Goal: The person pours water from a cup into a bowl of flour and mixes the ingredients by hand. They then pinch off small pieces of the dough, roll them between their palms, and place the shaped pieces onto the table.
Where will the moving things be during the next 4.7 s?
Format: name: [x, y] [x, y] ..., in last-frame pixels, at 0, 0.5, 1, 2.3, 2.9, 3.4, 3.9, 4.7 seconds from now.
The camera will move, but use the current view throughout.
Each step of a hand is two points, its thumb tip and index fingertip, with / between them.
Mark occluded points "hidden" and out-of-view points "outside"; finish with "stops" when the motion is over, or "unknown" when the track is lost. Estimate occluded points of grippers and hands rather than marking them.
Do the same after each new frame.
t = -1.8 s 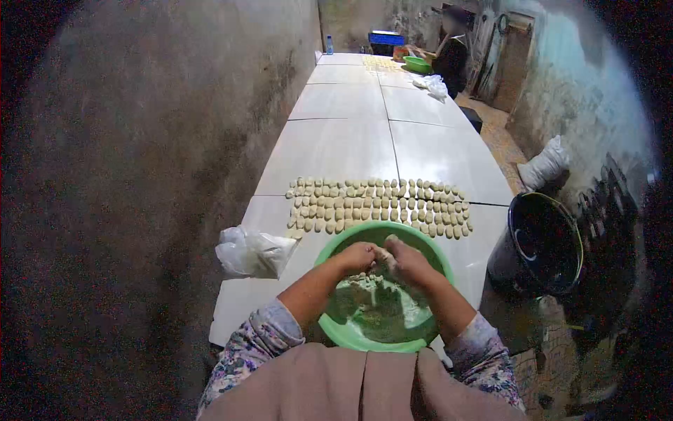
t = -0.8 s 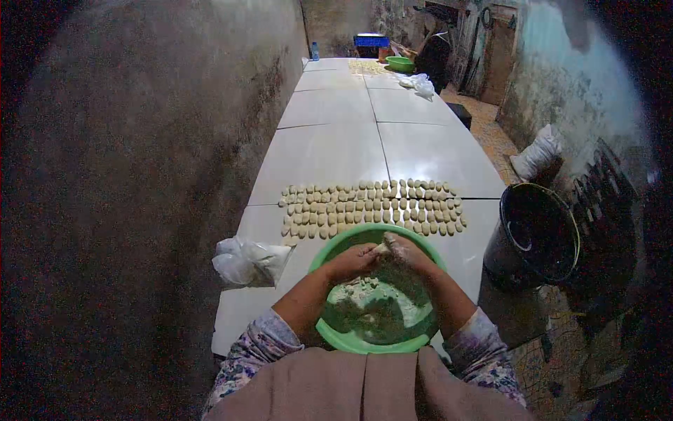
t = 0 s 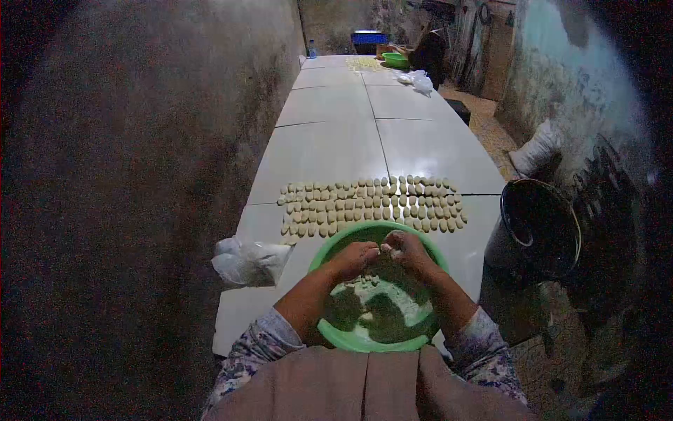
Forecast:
green plastic mixing bowl: [379, 287] [379, 287] [379, 287] [379, 287] [379, 287] [379, 287] [379, 287] [389, 271]
small dough piece: [384, 248] [383, 250] [382, 243] [380, 242] [385, 238] [383, 240] [376, 238] [283, 201]
left hand: [378, 249]/[377, 256] [372, 268]/[377, 258] [381, 245]/[380, 255] [378, 238]/[378, 243] [381, 237]/[383, 248] [382, 237]/[381, 249] [375, 233]/[376, 239] [280, 201]/[277, 200]
right hand: [388, 245]/[389, 241] [387, 246]/[387, 241] [384, 246]/[381, 239] [383, 244]/[383, 241] [386, 231]/[377, 240] [386, 231]/[382, 246] [391, 229]/[386, 242] [381, 296]/[379, 288]

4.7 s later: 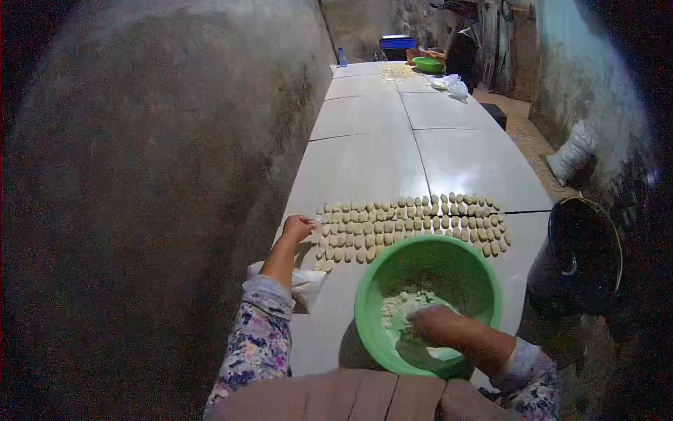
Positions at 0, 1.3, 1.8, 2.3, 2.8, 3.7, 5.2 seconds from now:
green plastic mixing bowl: [428, 305] [428, 312] [425, 312] [422, 319] stops
lump of floury dough scraps: [416, 321] [403, 290] [403, 310] [388, 308] [399, 310] [404, 300] [387, 311]
left hand: [316, 223]/[312, 222] [402, 262]/[405, 262] [399, 260]/[402, 261] [397, 262]/[403, 267] [396, 266]/[401, 269] stops
right hand: [418, 331]/[416, 322] [394, 301]/[388, 294] [410, 308]/[405, 298] [387, 320]/[386, 314] [407, 314]/[404, 306] [397, 292]/[401, 298] [391, 320]/[393, 317]

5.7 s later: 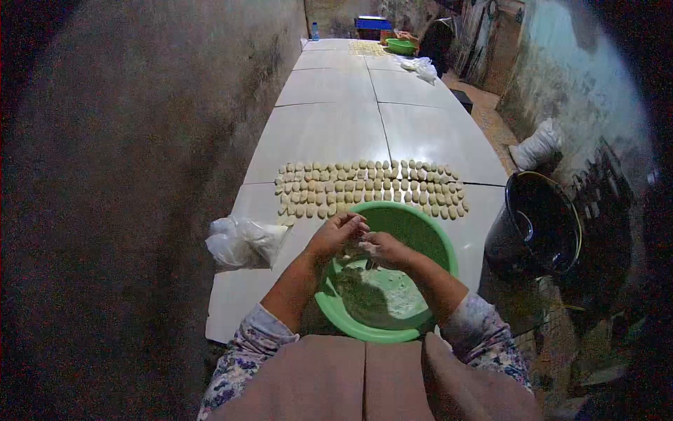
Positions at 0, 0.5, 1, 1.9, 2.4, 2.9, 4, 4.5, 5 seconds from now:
lump of floury dough scraps: [367, 248] [344, 277] [358, 252] [357, 263] [338, 285] [359, 261] [367, 245] [379, 239] [370, 236]
left hand: [358, 215]/[363, 219] [355, 214]/[365, 219] [356, 216]/[365, 218] [356, 215]/[365, 219] [357, 218]/[367, 221] [357, 217]/[366, 219] [361, 219]/[368, 222] [373, 248]/[379, 237] [369, 231]/[378, 238]
right hand: [360, 251]/[354, 246] [348, 286]/[347, 281] [354, 246]/[363, 250] [358, 271]/[359, 270] [343, 295]/[341, 290] [360, 265]/[362, 260] [373, 251]/[373, 249] [378, 227]/[376, 238] [376, 245]/[378, 238]

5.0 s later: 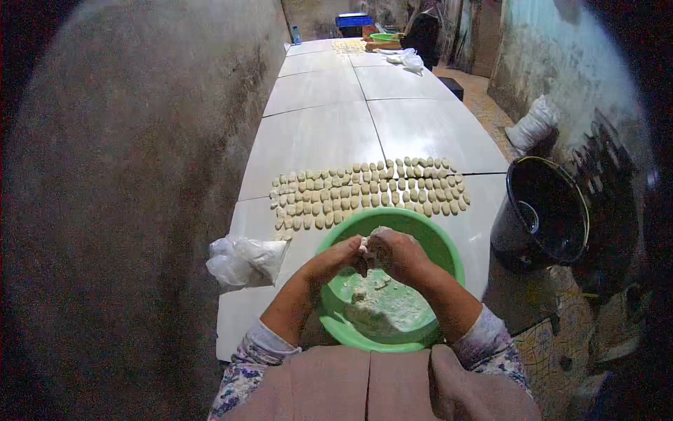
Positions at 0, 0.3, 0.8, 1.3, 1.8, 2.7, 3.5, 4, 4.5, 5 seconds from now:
left hand: [365, 242]/[376, 248] [364, 242]/[364, 250] [359, 231]/[371, 254] [367, 252]/[367, 256] [354, 226]/[375, 250] [356, 237]/[365, 240] [370, 249]/[381, 254] [369, 241]/[377, 245] [369, 247]/[378, 246] [359, 231]/[365, 238]
right hand: [375, 254]/[376, 247] [384, 254]/[383, 247] [378, 257]/[385, 250] [393, 267]/[393, 264] [374, 261]/[367, 238] [370, 252]/[369, 234] [373, 254]/[373, 244] [374, 254]/[369, 239] [373, 246]/[380, 241] [376, 261]/[368, 235]

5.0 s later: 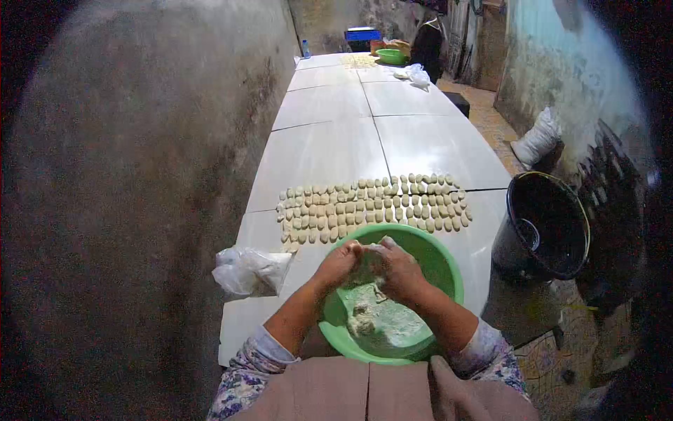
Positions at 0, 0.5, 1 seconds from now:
left hand: [361, 245]/[367, 252] [369, 256]/[375, 267] [369, 261]/[375, 272]

